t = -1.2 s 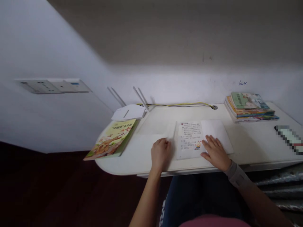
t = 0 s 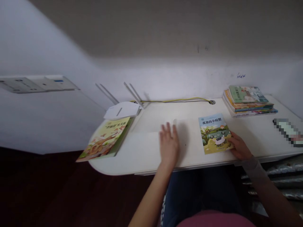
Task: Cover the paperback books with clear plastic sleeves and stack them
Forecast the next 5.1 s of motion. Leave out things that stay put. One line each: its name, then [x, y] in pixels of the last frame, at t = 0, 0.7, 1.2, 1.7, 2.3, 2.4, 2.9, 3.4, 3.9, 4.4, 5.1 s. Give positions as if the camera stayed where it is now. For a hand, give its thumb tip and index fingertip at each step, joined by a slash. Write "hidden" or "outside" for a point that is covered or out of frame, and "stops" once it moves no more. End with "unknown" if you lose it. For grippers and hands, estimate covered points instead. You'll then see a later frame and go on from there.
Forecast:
blue illustrated paperback book: [215, 134] [216, 133] [212, 132] [211, 134] [208, 135] [208, 136] stops
clear plastic book sleeve: [188, 138] [190, 136] [188, 136] [182, 135] [181, 136] stops
left hand: [178, 139]/[178, 128] [210, 147]/[202, 134] [208, 147]/[202, 135] [185, 142]/[181, 133] [189, 145]/[182, 134] stops
right hand: [227, 139]/[222, 131] [233, 137]/[229, 131] [216, 130]/[214, 116] [192, 137]/[190, 130] [193, 120]/[194, 108] [195, 121]/[196, 111] [193, 125]/[195, 119] [193, 126]/[195, 121] [193, 127]/[194, 121] [192, 128]/[193, 122] [191, 124]/[193, 116]

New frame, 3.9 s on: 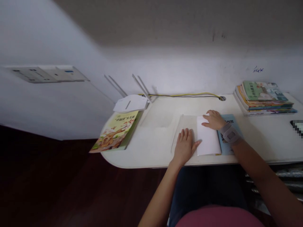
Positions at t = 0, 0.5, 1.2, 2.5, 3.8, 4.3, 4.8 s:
blue illustrated paperback book: [218, 135] [217, 135] [216, 135] [213, 136] [212, 137] [221, 134] [215, 130]
clear plastic book sleeve: [190, 134] [190, 134] [190, 134] [189, 135] [197, 139] [199, 129] [215, 129]
left hand: [198, 142]/[191, 131] [198, 142]/[191, 130] [199, 142]/[190, 131] [197, 144]/[190, 131] [180, 147]/[178, 134] [162, 137]/[167, 130] [199, 125]/[196, 122]
right hand: [202, 124]/[203, 118] [201, 124]/[202, 118] [200, 120]/[202, 112] [196, 139]/[201, 123] [201, 168]/[202, 145] [212, 153]/[204, 144] [234, 135]/[228, 130]

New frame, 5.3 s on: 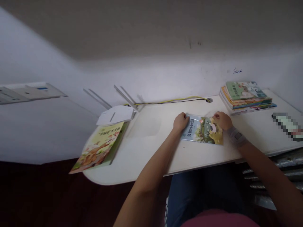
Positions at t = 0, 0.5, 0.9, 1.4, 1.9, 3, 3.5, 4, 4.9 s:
left hand: [188, 117]/[187, 118] [202, 127]/[197, 119] [199, 130]/[197, 120] [200, 131]/[197, 122] [186, 129]/[179, 122] [182, 119]/[181, 120] [183, 122]/[182, 121] [194, 124]/[192, 120] [183, 117]/[181, 123]
right hand: [213, 117]/[214, 118] [206, 114]/[205, 113] [196, 129]/[195, 120] [196, 127]/[195, 122] [202, 128]/[200, 120] [212, 112]/[213, 116] [211, 117]/[211, 116] [198, 128]/[196, 120] [205, 127]/[203, 119]

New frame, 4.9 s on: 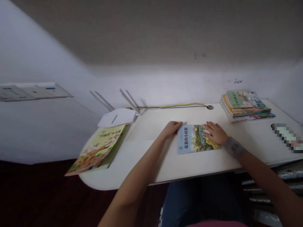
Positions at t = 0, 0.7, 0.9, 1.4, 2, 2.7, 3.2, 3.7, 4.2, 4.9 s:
blue illustrated paperback book: [199, 139] [201, 114] [232, 100] [242, 97] stops
clear plastic book sleeve: [199, 139] [201, 114] [232, 100] [242, 97] stops
clear plastic book sleeve: [143, 127] [143, 127] [143, 127] [143, 127] [143, 127] [146, 127] [182, 127] [193, 138] [194, 143] [194, 143]
left hand: [184, 123]/[182, 130] [184, 118]/[181, 119] [213, 101]/[211, 103] [231, 94]/[230, 95] [221, 107]/[221, 106] [155, 133]/[153, 129] [179, 128]/[182, 129] [168, 145]/[167, 136] [187, 155]/[182, 144] [115, 151]/[105, 148]
right hand: [205, 134]/[204, 126] [218, 120]/[214, 116] [210, 127]/[207, 126] [208, 128]/[206, 127] [223, 116]/[220, 113] [230, 117]/[232, 111] [188, 152]/[196, 129] [216, 147]/[209, 141] [213, 151]/[213, 140] [214, 152]/[214, 141]

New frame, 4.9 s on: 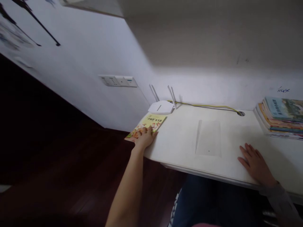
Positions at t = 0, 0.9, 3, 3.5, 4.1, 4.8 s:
yellow-green illustrated paperback book: [147, 128] [194, 118] [211, 136] [213, 140] [214, 139] [215, 142]
left hand: [157, 131]/[150, 127] [175, 119]/[176, 116] [222, 150]/[218, 132] [222, 152]/[229, 143] [223, 152]/[230, 145] [230, 155]/[236, 148]
right hand: [240, 158]/[240, 148] [240, 158]/[239, 147] [237, 159]/[235, 151] [245, 156]/[240, 148] [246, 154]/[240, 146] [247, 154]/[242, 143]

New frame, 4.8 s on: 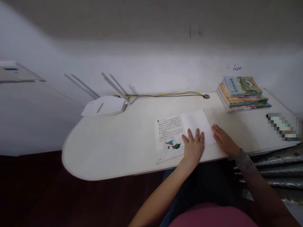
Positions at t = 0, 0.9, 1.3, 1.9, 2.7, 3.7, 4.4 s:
yellow-green illustrated paperback book: [182, 134] [186, 131] [186, 132] [190, 130] [193, 128] [190, 128] [191, 130]
left hand: [199, 142]/[205, 133] [183, 144]/[175, 131] [165, 140]/[154, 129] [167, 140]/[158, 130] [172, 132]/[169, 123] [169, 136]/[166, 129] [171, 138]/[167, 129]
right hand: [214, 136]/[209, 127] [210, 139]/[207, 130] [196, 144]/[195, 133] [201, 142]/[200, 131] [200, 142]/[200, 131] [186, 150]/[183, 133] [189, 150]/[186, 134]

